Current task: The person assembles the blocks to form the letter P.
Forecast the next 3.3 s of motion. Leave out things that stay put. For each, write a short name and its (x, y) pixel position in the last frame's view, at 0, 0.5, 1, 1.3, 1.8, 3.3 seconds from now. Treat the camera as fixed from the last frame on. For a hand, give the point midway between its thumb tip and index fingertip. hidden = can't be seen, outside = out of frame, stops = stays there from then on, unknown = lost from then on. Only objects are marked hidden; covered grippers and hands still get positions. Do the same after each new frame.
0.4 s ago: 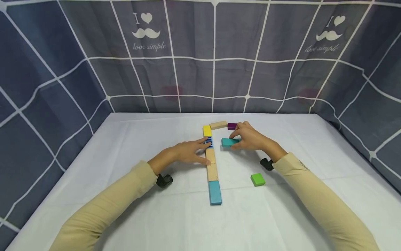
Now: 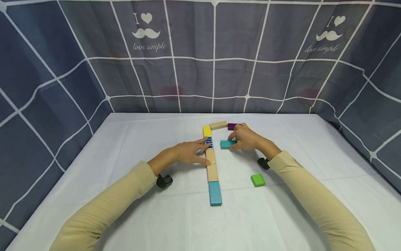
green square block: (258, 180) (258, 180) (258, 180) (257, 180) (244, 167) (217, 144)
right hand: (228, 146) (229, 146) (243, 169) (253, 182) (244, 172) (215, 147)

